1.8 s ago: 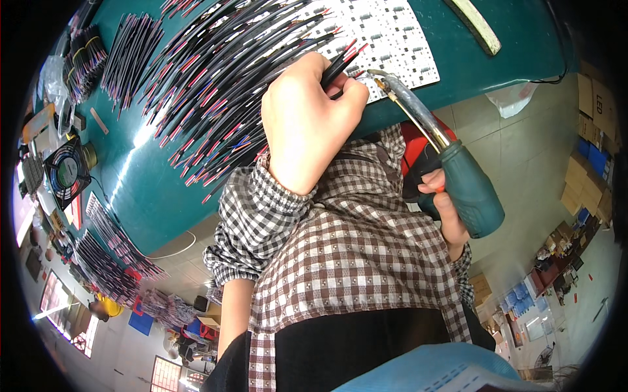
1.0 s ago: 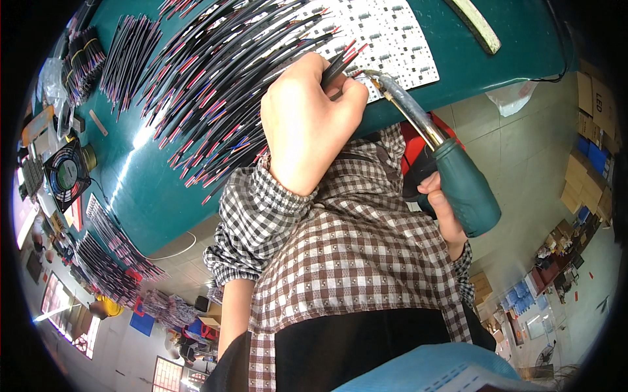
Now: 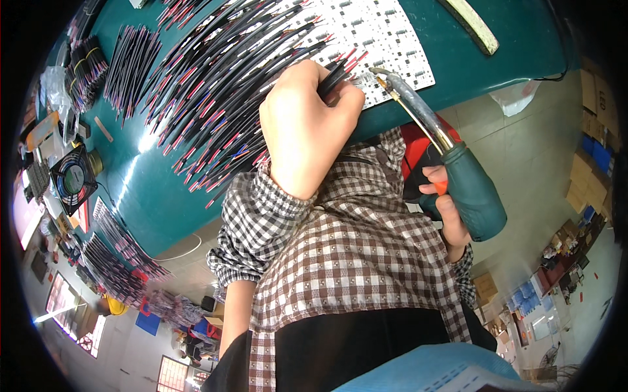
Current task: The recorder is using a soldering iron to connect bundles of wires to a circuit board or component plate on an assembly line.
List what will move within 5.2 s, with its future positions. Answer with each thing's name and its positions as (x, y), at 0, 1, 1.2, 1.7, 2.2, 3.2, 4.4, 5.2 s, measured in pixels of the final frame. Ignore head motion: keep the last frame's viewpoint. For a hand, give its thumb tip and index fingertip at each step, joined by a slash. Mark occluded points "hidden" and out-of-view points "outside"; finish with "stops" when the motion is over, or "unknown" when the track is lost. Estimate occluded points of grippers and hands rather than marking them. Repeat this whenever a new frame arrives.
green soldering gun: (461, 167) (446, 162) (452, 164) (483, 165) (490, 170) (478, 182) (450, 180) (460, 185)
small bunch of black wires with red tips: (331, 78) (330, 79) (332, 78) (316, 75) (237, 75) (332, 115) hidden (335, 104)
left hand: (344, 90)/(325, 93) (346, 90)/(325, 94) (344, 89)/(325, 93) (333, 81)/(326, 81) (255, 63)/(256, 57) (344, 115)/(335, 107) unknown
right hand: (440, 198)/(432, 168) (412, 198)/(435, 160) (424, 201)/(436, 158) (466, 193)/(453, 161) (476, 196)/(470, 161) (465, 211)/(458, 170) (423, 211)/(428, 196) (440, 215)/(435, 185)

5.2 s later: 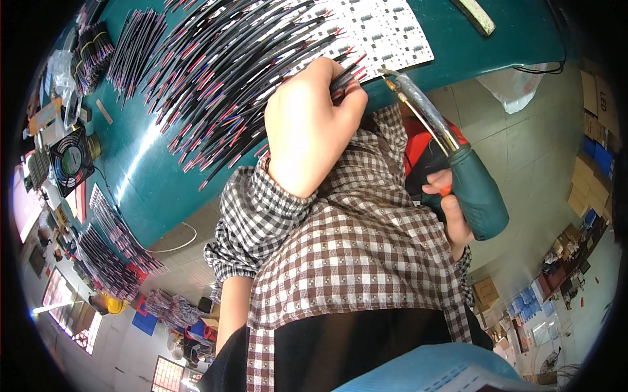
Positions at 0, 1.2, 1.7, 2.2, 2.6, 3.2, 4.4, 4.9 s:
green soldering gun: (465, 168) (506, 103) (507, 81) (497, 74) (490, 70) (501, 126) (454, 162) (451, 159)
small bunch of black wires with red tips: (336, 83) (358, 86) (364, 65) (365, 67) (357, 65) (343, 78) (330, 74) (330, 75)
left hand: (353, 90)/(339, 86) (369, 90)/(352, 83) (367, 78)/(351, 72) (368, 80)/(352, 74) (364, 78)/(346, 72) (350, 79)/(338, 81) (342, 81)/(328, 79) (343, 80)/(329, 78)
right hand: (446, 198)/(439, 170) (499, 115)/(466, 102) (513, 106)/(476, 98) unknown

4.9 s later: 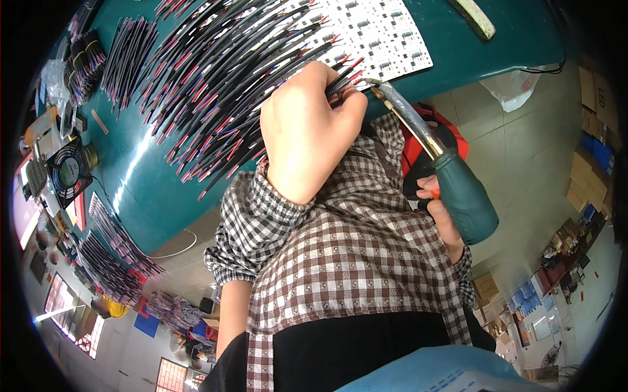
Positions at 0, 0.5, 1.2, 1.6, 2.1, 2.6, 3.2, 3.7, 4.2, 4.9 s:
green soldering gun: (452, 172) (450, 176) (460, 180) (475, 170) (460, 171) (452, 168) (461, 179) (491, 115) (495, 23) (517, 31)
small bunch of black wires with red tips: (333, 87) (333, 87) (334, 86) (351, 101) (334, 94) (333, 92) (335, 97) (301, 81) (188, 78) (186, 32)
left hand: (346, 93)/(331, 90) (348, 93)/(332, 90) (350, 93)/(332, 90) (348, 106)/(342, 91) (347, 96)/(338, 89) (348, 94)/(339, 89) (350, 100)/(341, 95) (301, 92)/(309, 82) (205, 57)/(193, 44) (194, 19)/(218, 3)
right hand: (418, 203)/(443, 160) (410, 209)/(431, 172) (430, 216)/(445, 171) (435, 205)/(455, 156) (442, 200)/(438, 172) (415, 201)/(440, 157) (423, 209)/(436, 174) (493, 138)/(460, 101) (510, 31)/outside (533, 52)/(494, 13)

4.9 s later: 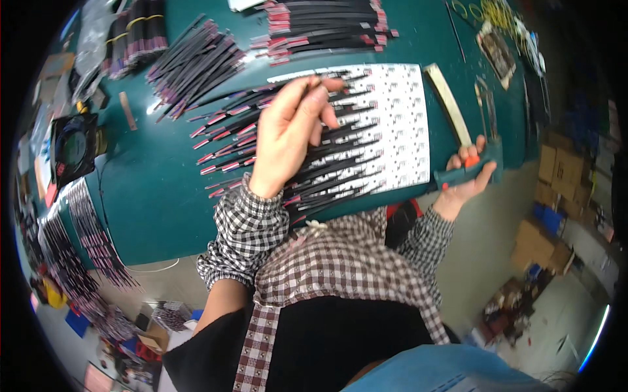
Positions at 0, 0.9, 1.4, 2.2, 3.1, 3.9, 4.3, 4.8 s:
green soldering gun: (490, 154) (505, 147) (504, 151) (508, 145) (551, 183) (527, 168) (498, 139) (477, 169)
small bunch of black wires with red tips: (302, 94) (211, 69) (316, 20) hidden hidden hidden hidden hidden
bunch of black wires with blue and orange tips: (192, 59) (192, 59) (192, 59) (197, 41) (95, 153) (333, 138) (323, 113) (334, 76)
left hand: (319, 93)/(334, 88) (218, 78)/(222, 54) (327, 29)/(325, 5) (201, 40)/(195, 32) (61, 163)/(67, 143) (379, 112)/(376, 108) (368, 106)/(362, 102) (352, 87)/(344, 84)
right hand: (496, 169)/(479, 138) (512, 160)/(497, 132) (510, 164)/(498, 136) (515, 155)/(501, 130) (553, 200)/(541, 162) (532, 194)/(507, 147) (496, 167)/(477, 134) (471, 194)/(461, 162)

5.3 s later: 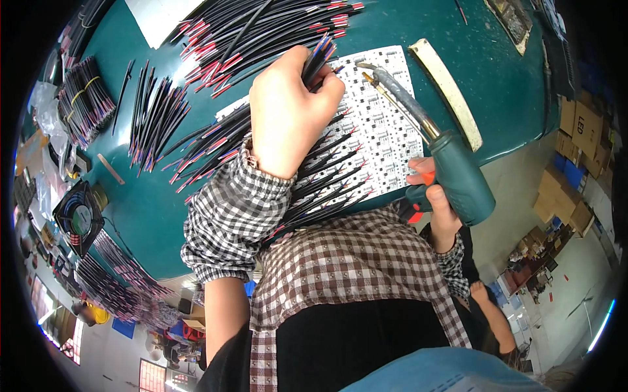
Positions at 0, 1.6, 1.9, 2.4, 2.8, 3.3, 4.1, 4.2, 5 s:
green soldering gun: (450, 155) (448, 154) (447, 151) (446, 150) (440, 148) (435, 147) (467, 148) (465, 145) (462, 170)
bunch of black wires with blue and orange tips: (313, 67) (311, 65) (313, 65) (312, 61) (316, 62) (317, 64) (329, 66) (309, 71) (289, 85)
left hand: (330, 76)/(316, 75) (328, 77)/(315, 76) (330, 76)/(315, 75) (329, 72)/(316, 71) (331, 72)/(316, 75) (330, 74)/(315, 73) (342, 77)/(322, 71) (323, 73)/(310, 75) (317, 94)/(306, 90)
right hand: (432, 186)/(423, 158) (430, 183)/(423, 152) (431, 177)/(421, 150) (428, 178)/(419, 154) (421, 177)/(414, 157) (402, 183)/(423, 142) (455, 170)/(440, 154) (463, 170)/(446, 152) (454, 194)/(444, 160)

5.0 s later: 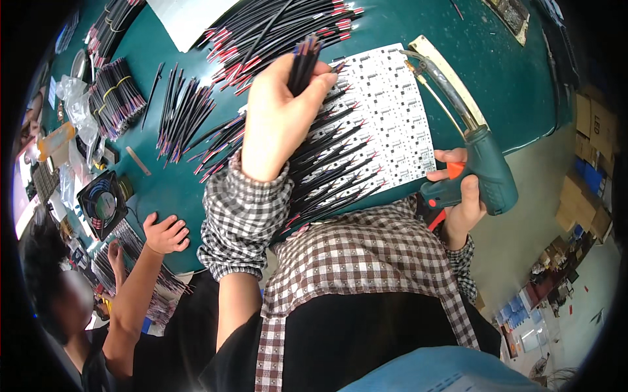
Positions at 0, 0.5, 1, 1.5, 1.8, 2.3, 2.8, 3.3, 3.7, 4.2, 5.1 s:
green soldering gun: (480, 150) (466, 162) (448, 165) (442, 161) (438, 164) (445, 163) (439, 157) (449, 164) (457, 163) (469, 175) (462, 184)
bunch of black wires with blue and orange tips: (301, 73) (327, 78) (325, 78) (323, 77) (323, 77) (322, 76) (322, 72) (323, 72) (309, 67) (324, 104) (337, 108)
left hand: (329, 80)/(318, 78) (340, 86)/(323, 90) (338, 87)/(321, 92) (335, 87)/(320, 90) (335, 87)/(320, 90) (336, 87)/(319, 88) (337, 84)/(318, 88) (338, 84)/(321, 86) (325, 74)/(318, 74) (339, 111)/(325, 101) (351, 112)/(333, 108)
right hand: (472, 175)/(461, 142) (455, 190)/(444, 160) (432, 191)/(423, 174) (424, 191)/(422, 173) (420, 189)/(421, 176) (407, 197)/(429, 157) (406, 190)/(427, 151) (411, 195)/(436, 149) (440, 190)/(430, 164) (453, 206)/(447, 166) (448, 213)/(438, 179)

